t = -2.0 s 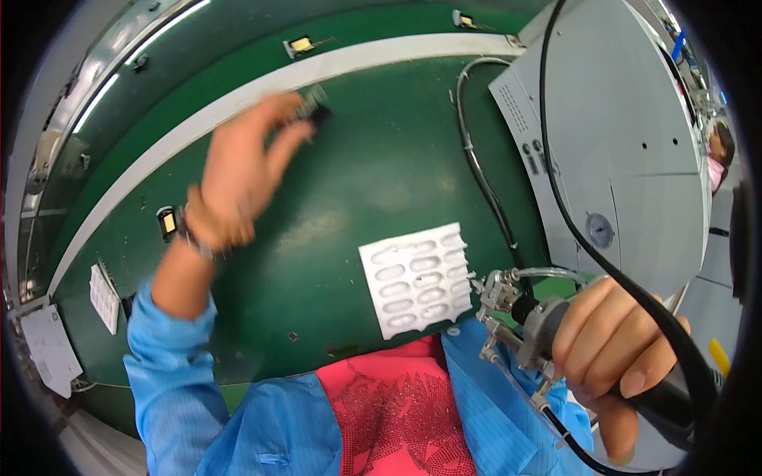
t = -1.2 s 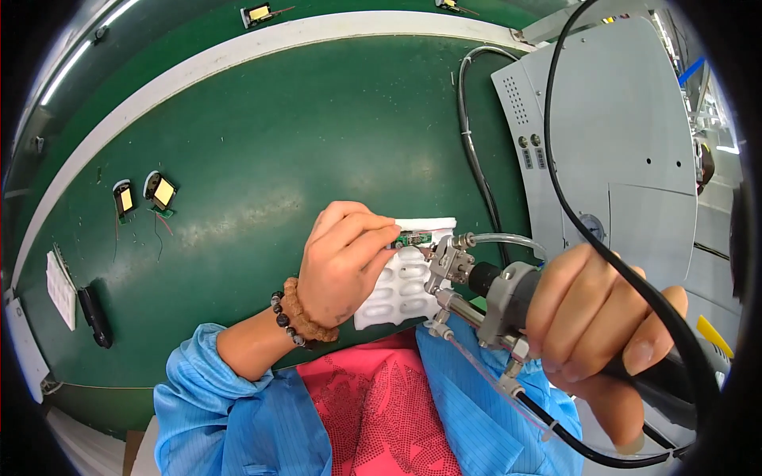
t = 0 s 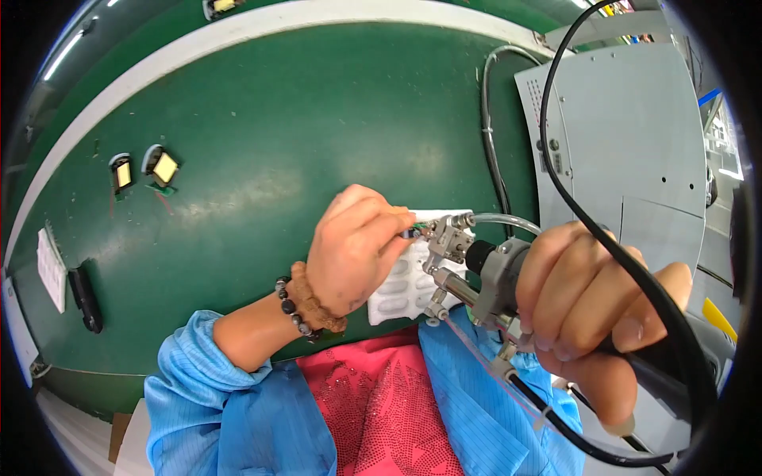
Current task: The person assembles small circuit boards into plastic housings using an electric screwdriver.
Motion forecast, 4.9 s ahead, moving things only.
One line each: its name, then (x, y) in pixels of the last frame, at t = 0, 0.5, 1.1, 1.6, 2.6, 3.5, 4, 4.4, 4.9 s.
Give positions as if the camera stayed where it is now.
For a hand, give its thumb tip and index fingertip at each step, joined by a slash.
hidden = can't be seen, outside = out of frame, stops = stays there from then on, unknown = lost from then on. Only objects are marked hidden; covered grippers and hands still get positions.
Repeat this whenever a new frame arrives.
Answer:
electric screwdriver: (536, 286) (593, 345) (593, 356) (590, 340) (547, 286) (610, 350) (609, 347) (608, 321) (596, 308)
black housing with circuit board: (413, 230) (380, 111) hidden hidden hidden hidden hidden hidden hidden
black housing with circuit board: (221, 6) (221, 6) (138, 22) (428, 234) (412, 226) (388, 159) hidden hidden hidden
black housing with circuit board: outside outside outside outside outside outside outside (439, 122) (460, 227)
left hand: (399, 245)/(413, 223) (358, 154)/(344, 125) (133, 40)/(132, 24) (379, 243)/(396, 220) (392, 238)/(404, 214) (358, 179)/(350, 150) (223, 3)/outside (364, 144)/(379, 111) (408, 233)/(420, 210)
right hand: (603, 436)/(633, 328) (628, 414)/(657, 362) (615, 429)/(629, 368) (607, 437)/(636, 373) (602, 422)/(629, 323) (630, 425)/(650, 365) (610, 419)/(634, 359) (639, 416)/(650, 347) (628, 420)/(643, 341)

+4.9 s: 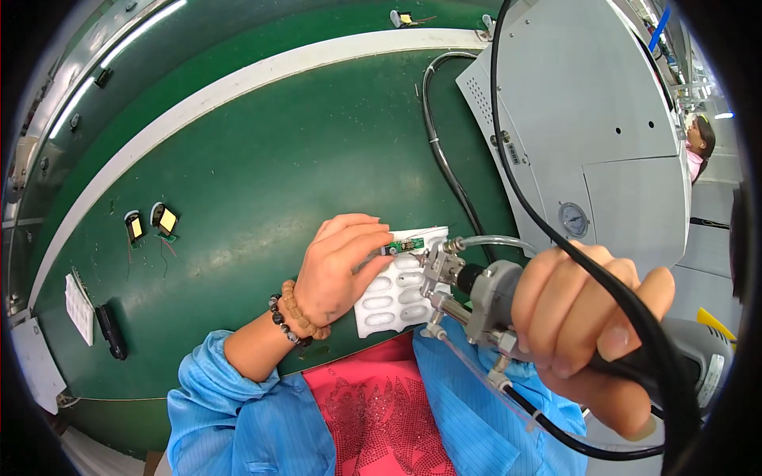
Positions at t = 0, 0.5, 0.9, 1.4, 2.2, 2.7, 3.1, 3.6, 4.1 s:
electric screwdriver: (530, 303) (484, 272) (469, 270) (585, 336) (563, 354) (568, 323) (548, 346) (508, 295) (488, 278)
black housing with circuit board: (402, 246) (392, 247) (392, 246) (398, 242) (102, 141) stops
black housing with circuit board: (402, 19) (402, 19) (402, 19) (402, 19) (402, 19) (406, 123) (421, 248) (401, 246) (398, 246)
left hand: (384, 263)/(388, 239) (386, 264)/(390, 238) (390, 263)/(391, 240) (390, 257)/(391, 235) (321, 36)/(322, 11) (375, 153)/(375, 118) (391, 254)/(396, 233) (394, 259)/(398, 234) (395, 261)/(401, 236)
right hand: (605, 450)/(613, 337) (588, 433)/(577, 302) (548, 434)/(554, 295) (640, 461)/(669, 385) outside/(617, 403) (600, 442)/(619, 382) (585, 449)/(609, 394) (572, 445)/(586, 335) (566, 432)/(570, 312)

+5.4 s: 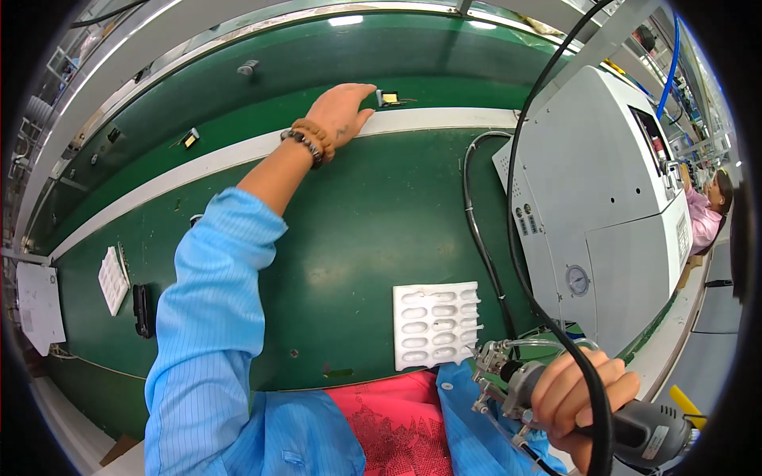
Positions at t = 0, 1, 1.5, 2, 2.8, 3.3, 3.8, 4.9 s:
electric screwdriver: (548, 393) (550, 347) (515, 310) (516, 298) (502, 289) (582, 382) (545, 378) (528, 384)
black housing with circuit board: (388, 98) (444, 301) (441, 301) (445, 301) (438, 301) (433, 289) (225, 147) (225, 147)
black housing with circuit board: (235, 228) (235, 228) (235, 228) (235, 228) (235, 228) (235, 228) (235, 228) (355, 317)
left hand: (370, 111)/(370, 87) (423, 314)/(431, 296) (429, 315)/(437, 295) (433, 316)/(439, 297) (429, 318)/(435, 301) (432, 298)/(431, 277) (224, 213)/(215, 202) (346, 346)/(330, 285)
right hand: outside/(597, 419) (580, 444)/(591, 370) (574, 410)/(565, 319) (590, 400)/(573, 305) (569, 370)/(554, 288) (640, 449)/(648, 392) (612, 446)/(611, 382) (516, 439)/(540, 391)

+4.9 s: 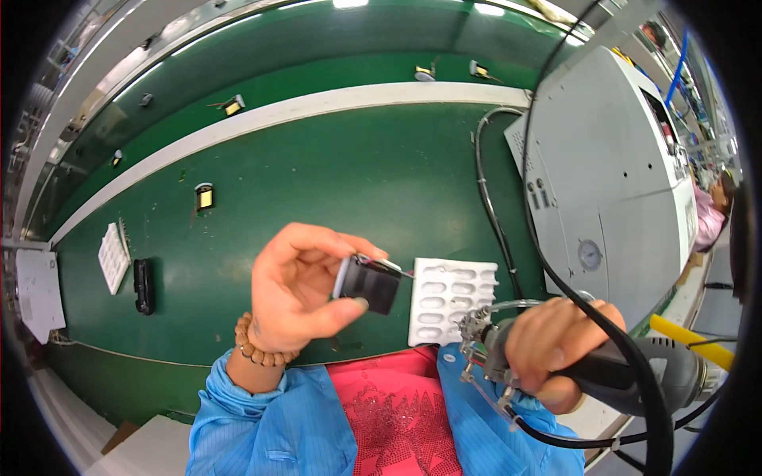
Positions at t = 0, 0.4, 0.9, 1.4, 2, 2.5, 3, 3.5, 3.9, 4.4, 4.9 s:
electric screwdriver: (548, 351) (551, 353) (545, 346) (553, 337) (561, 329) (564, 330) (574, 329) (573, 328) (573, 324) (601, 298) (591, 310)
black housing with circuit board: (369, 283) (451, 338) (450, 333) (461, 329) (482, 312) (476, 322) (481, 318) (486, 322) (486, 326) (457, 270) (471, 265)
left hand: (360, 313)/(343, 249) (428, 375)/(431, 307) (416, 357)/(423, 299) (429, 362)/(444, 299) (442, 330)/(468, 295) (440, 333)/(471, 293) (448, 337)/(476, 287) (457, 338)/(489, 301) (460, 346)/(488, 303) (447, 301)/(456, 262) (452, 269)/(462, 258)
right hand: (535, 410)/(559, 359) (481, 378)/(516, 318) (481, 351)/(495, 324) (494, 331)/(511, 315) (497, 346)/(516, 312) (499, 342)/(514, 313) (508, 337)/(523, 312) (514, 344)/(522, 324) (513, 344)/(525, 320) (592, 343)/(595, 291) (652, 390)/(642, 322)

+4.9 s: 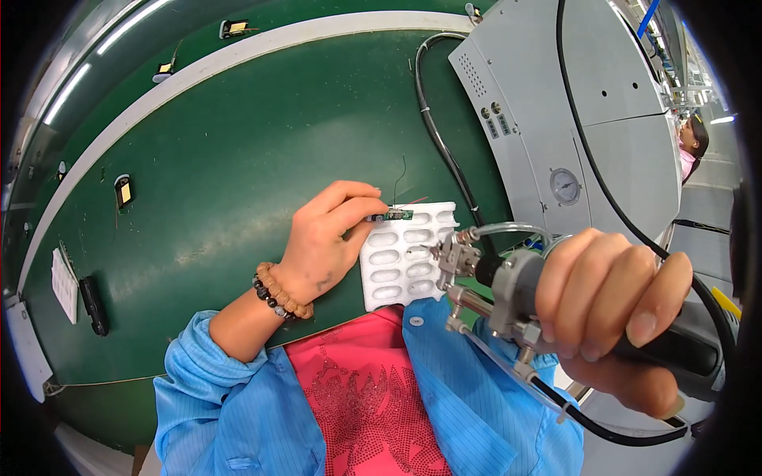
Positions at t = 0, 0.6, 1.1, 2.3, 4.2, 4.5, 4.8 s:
electric screwdriver: (554, 297) (496, 231) (493, 223) (485, 218) (506, 256) (498, 250) (476, 241)
black housing with circuit board: (391, 215) (372, 207) (376, 204) (377, 200) (399, 226) stops
left hand: (369, 223)/(377, 210) (370, 225)/(375, 205) (373, 223)/(378, 204) (376, 222)/(378, 199) (388, 246)/(390, 224) unknown
right hand: (636, 430)/(636, 329) (617, 397)/(604, 263) (604, 387)/(591, 258) (594, 390)/(587, 248) (609, 412)/(609, 293) (621, 405)/(603, 282) (617, 403)/(566, 254)

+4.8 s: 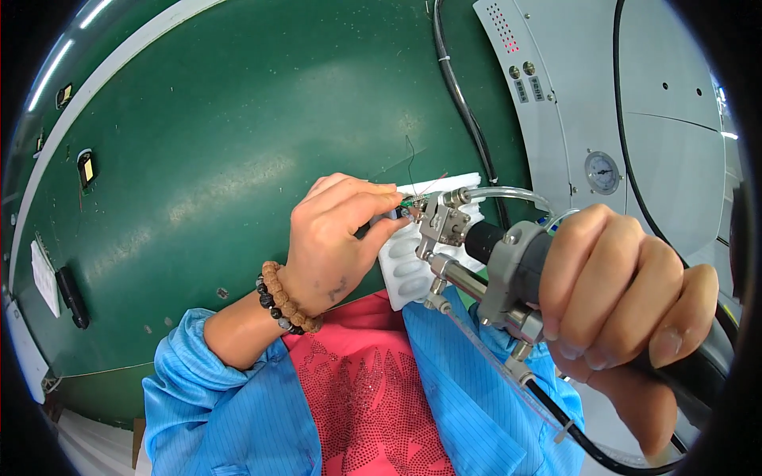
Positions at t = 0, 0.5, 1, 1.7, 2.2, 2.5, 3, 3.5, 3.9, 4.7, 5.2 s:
electric screwdriver: (550, 274) (638, 324) (528, 409) (454, 263) (445, 299) (548, 353) (586, 404) (586, 411) (599, 400) (622, 318) (601, 274)
black housing with circuit board: (405, 208) (412, 195) (80, 44) hidden hidden hidden hidden hidden hidden hidden hidden
black housing with circuit board: (87, 169) (87, 169) (87, 169) (87, 169) (87, 169) (87, 169) (87, 169) (198, 80) (362, 168) (428, 183) (420, 189)
black housing with circuit board: (38, 146) (38, 146) (38, 146) (38, 146) (58, 104) (78, 71) (78, 106) (84, 154) stops
black housing with circuit board: (64, 95) (64, 95) (64, 95) (64, 95) (59, 109) (81, 55) (136, 84) stops
left hand: (392, 223)/(392, 203) (398, 214)/(393, 188) (108, 40)/(103, 43) unknown

